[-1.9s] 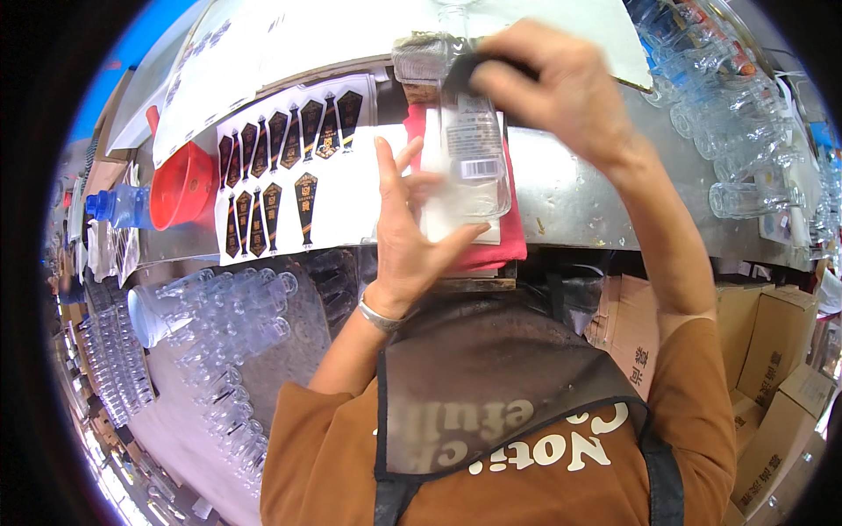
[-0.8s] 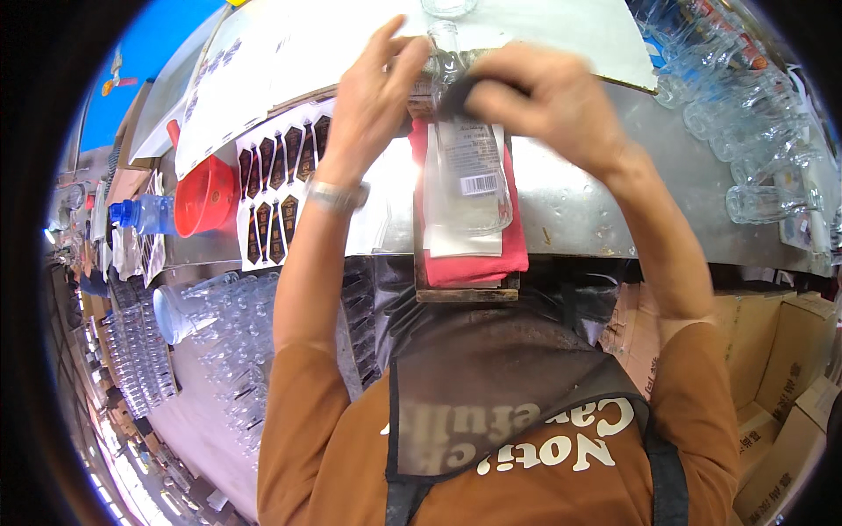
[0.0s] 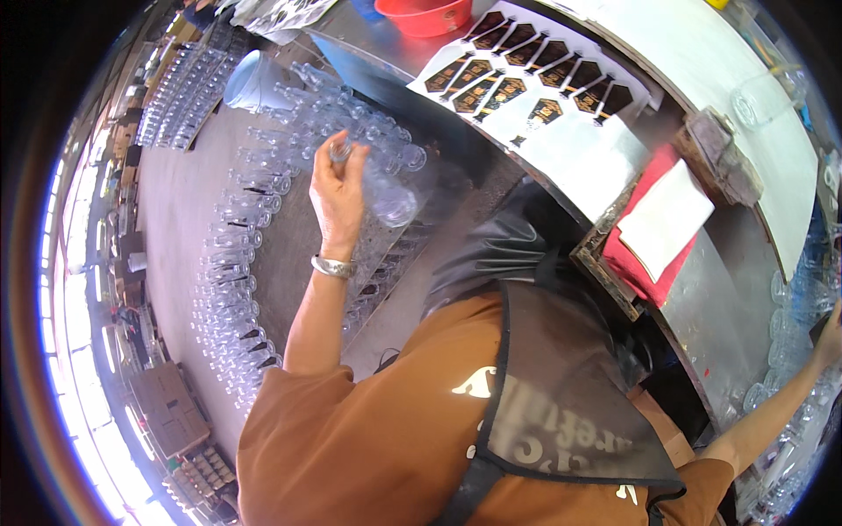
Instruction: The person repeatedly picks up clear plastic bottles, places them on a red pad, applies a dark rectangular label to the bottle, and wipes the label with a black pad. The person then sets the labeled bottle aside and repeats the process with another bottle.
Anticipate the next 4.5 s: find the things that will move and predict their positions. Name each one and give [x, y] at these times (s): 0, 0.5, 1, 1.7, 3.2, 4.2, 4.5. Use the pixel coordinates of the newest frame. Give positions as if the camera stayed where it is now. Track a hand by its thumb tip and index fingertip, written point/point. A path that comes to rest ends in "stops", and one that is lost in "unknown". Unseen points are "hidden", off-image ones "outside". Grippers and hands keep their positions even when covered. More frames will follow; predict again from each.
clear bottle: [378, 188] [310, 196] hidden hidden hidden hidden hidden
clear bottle: hidden hidden hidden [690, 202] [686, 211] [702, 203] [707, 207]
black wiping pad: [824, 329] [821, 355] [814, 388] [742, 231] [664, 334] hidden hidden
dark tie-shaped label: [542, 114] [542, 114] [542, 114] [542, 114] [555, 146] [699, 223] [703, 225]
left hand: [361, 148]/[347, 135] [284, 179]/[275, 185] [291, 186]/[286, 173] [646, 265]/[702, 184] [567, 205]/[586, 160] [669, 217]/[689, 224] [685, 225]/[710, 205]

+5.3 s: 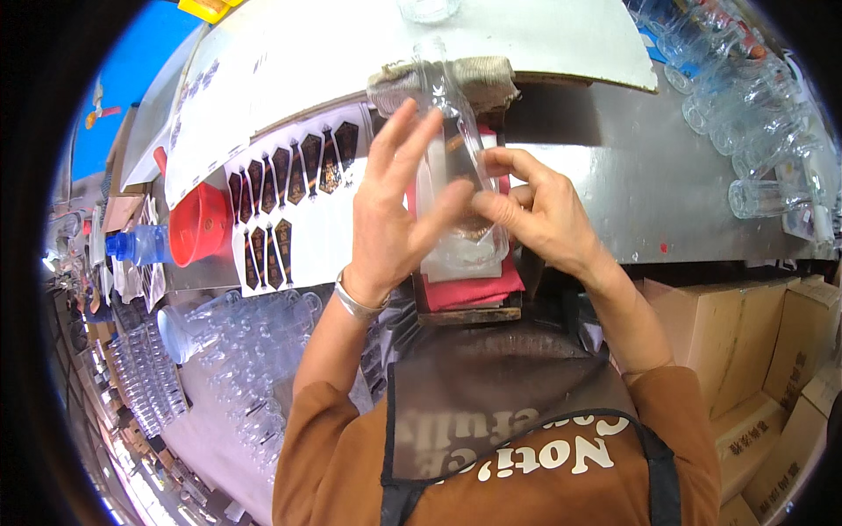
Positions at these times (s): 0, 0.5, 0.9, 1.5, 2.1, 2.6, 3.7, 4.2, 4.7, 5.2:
clear bottle: [459, 164] [458, 179] [457, 183] [458, 180] [463, 172] [462, 173] [463, 173] [463, 177] [463, 180] [462, 185]
black wiping pad: hidden [533, 278] [532, 281] [534, 279] [563, 150] [468, 51] [527, 182] [521, 186] [521, 187] hidden
left hand: [460, 184]/[437, 112] [463, 221]/[421, 152] [450, 209]/[427, 150] unknown
right hand: [478, 199]/[485, 161] [483, 204]/[486, 166] [479, 206]/[486, 172] [481, 205]/[485, 169] [587, 112]/[564, 109] [473, 42]/[461, 18] [500, 102]/[485, 131] [453, 105]/[469, 139] [466, 107]/[469, 133] [466, 147]/[433, 128]

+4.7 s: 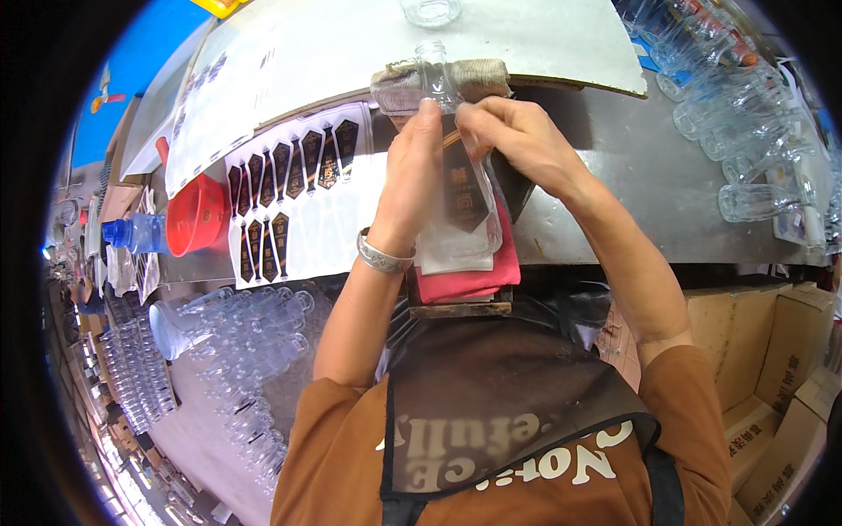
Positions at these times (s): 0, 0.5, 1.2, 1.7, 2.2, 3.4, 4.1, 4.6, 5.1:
clear bottle: [459, 178] [458, 181] [458, 174] [456, 174] [455, 163] [463, 160] [447, 167] [457, 174] [456, 173]
black wiping pad: [514, 187] hidden hidden [498, 249] hidden hidden hidden [545, 246] [534, 176]
dark tie-shaped label: [462, 187] [472, 183] [458, 181] [457, 183] [449, 167] [459, 167] hidden hidden hidden
clear barcode label: hidden hidden hidden hidden hidden [245, 124] [447, 181] [457, 184] [456, 179]
left hand: [420, 106]/[451, 119] [473, 257]/[397, 164] [465, 259]/[388, 166] [467, 254]/[404, 170] [478, 253]/[425, 173] [244, 149]/[240, 135] [450, 216]/[453, 164] [447, 193]/[446, 141] [451, 192]/[448, 139]
right hand: [464, 109]/[466, 135] [463, 144]/[434, 123] [498, 180]/[483, 155] [506, 246]/[493, 224] [504, 217]/[498, 186] [501, 253]/[502, 180] [480, 248]/[491, 178] [519, 169]/[503, 165] [548, 149]/[531, 136]

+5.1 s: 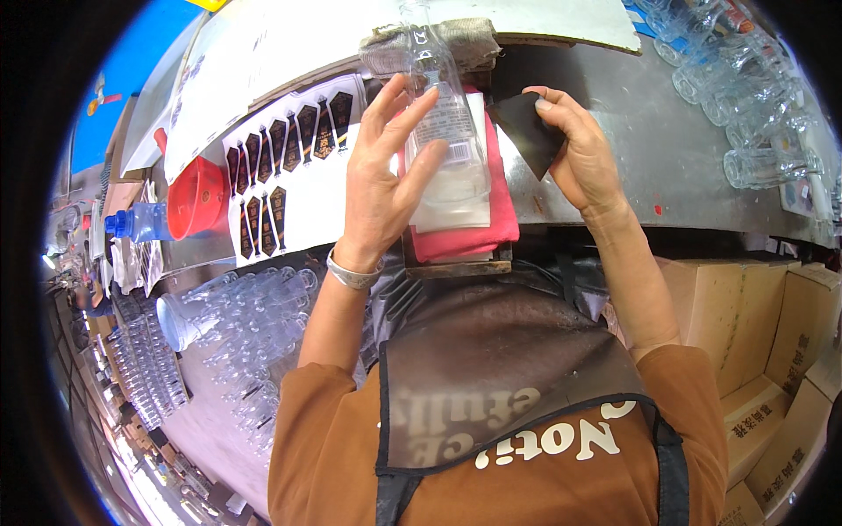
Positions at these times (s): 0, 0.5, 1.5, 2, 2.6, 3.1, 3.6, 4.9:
clear bottle: [445, 125] [445, 125] [436, 96] [442, 122] [431, 107] [395, 97] outside outside
clear bottle: outside outside outside outside outside outside outside [447, 139]
black wiping pad: [529, 131] [499, 114] [473, 113] [458, 113] [564, 81] [629, 71] outside hidden
clear barcode label: [447, 134] [447, 135] [445, 142] [444, 145] [415, 130] [383, 114] outside outside
left hand: [442, 148]/[436, 94] [445, 145]/[439, 91] [464, 209]/[358, 127] [441, 219]/[361, 133] [361, 80]/[328, 33] outside unknown
right hand: [542, 103]/[524, 92] [506, 103]/[497, 74] [418, 136]/[409, 126] [488, 143]/[484, 119] [466, 175]/[461, 156] [638, 55]/[624, 34] outside [488, 189]/[487, 137]

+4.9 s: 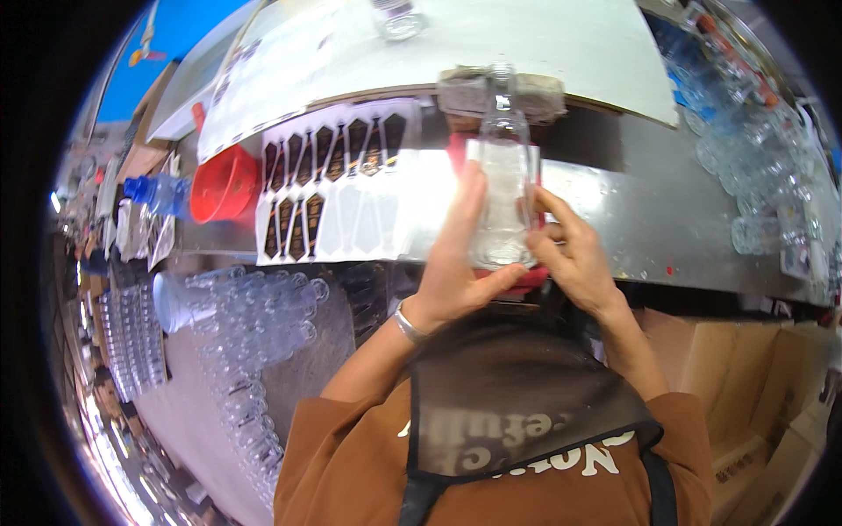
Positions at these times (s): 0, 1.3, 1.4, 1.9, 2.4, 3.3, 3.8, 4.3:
black wiping pad: hidden [595, 285] [589, 283] [564, 227] [551, 221] [566, 286] [558, 295] [556, 295]
dark tie-shaped label: [372, 153] [383, 178] [402, 179] [515, 192] [514, 208] [509, 196] stops
left hand: [516, 266]/[474, 173] [364, 187]/[377, 189] [439, 170]/[440, 164] [509, 208]/[520, 163] [514, 209]/[500, 143] [511, 247]/[473, 157] [498, 217]/[477, 166] [496, 217]/[478, 167]
right hand: [530, 236]/[534, 187] [584, 223]/[579, 203] [578, 222]/[575, 201] [540, 146]/[528, 140] [513, 136]/[514, 136] [525, 213]/[532, 167] [528, 214]/[530, 183] [525, 216]/[530, 182]

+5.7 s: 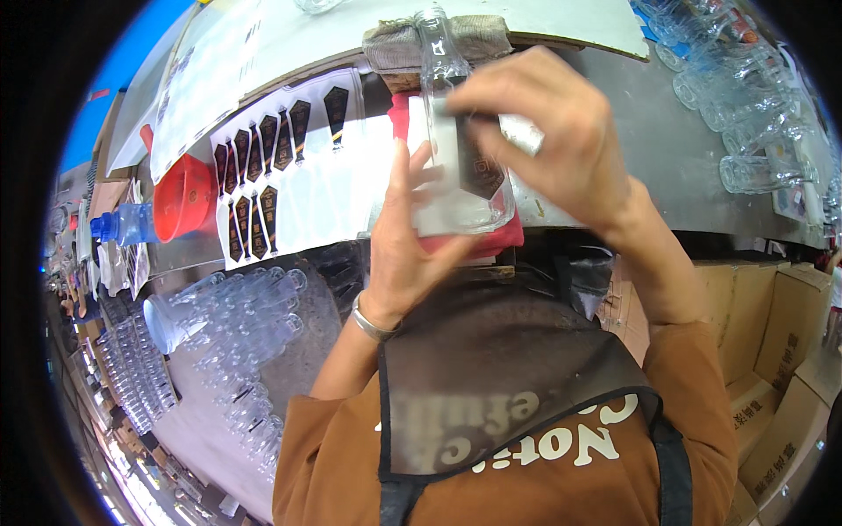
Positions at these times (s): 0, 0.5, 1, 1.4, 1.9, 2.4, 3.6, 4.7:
clear bottle: [464, 145] [450, 145] [458, 137] [454, 143] [460, 144] [460, 139] [465, 139] [474, 123]
black wiping pad: [482, 121] [475, 220] [493, 16] [534, 107] [517, 151] [520, 87] [479, 96] [575, 226]
dark tie-shaped label: [479, 160] [455, 151] [464, 156] [461, 164] [464, 160] [467, 152] [474, 157] hidden
left hand: [475, 232]/[403, 137] [451, 237]/[397, 145] [430, 130]/[411, 101] [444, 62]/[443, 92] [422, 66]/[459, 84] [379, 91]/[403, 83] [470, 245]/[393, 139] [359, 151]/[297, 91]
right hand: [486, 158]/[466, 138] [508, 220]/[494, 201] [503, 19]/outside [532, 55]/[506, 69] [454, 70]/[463, 96] [512, 53]/[498, 42] [490, 118]/[466, 99] [544, 163]/[544, 144]

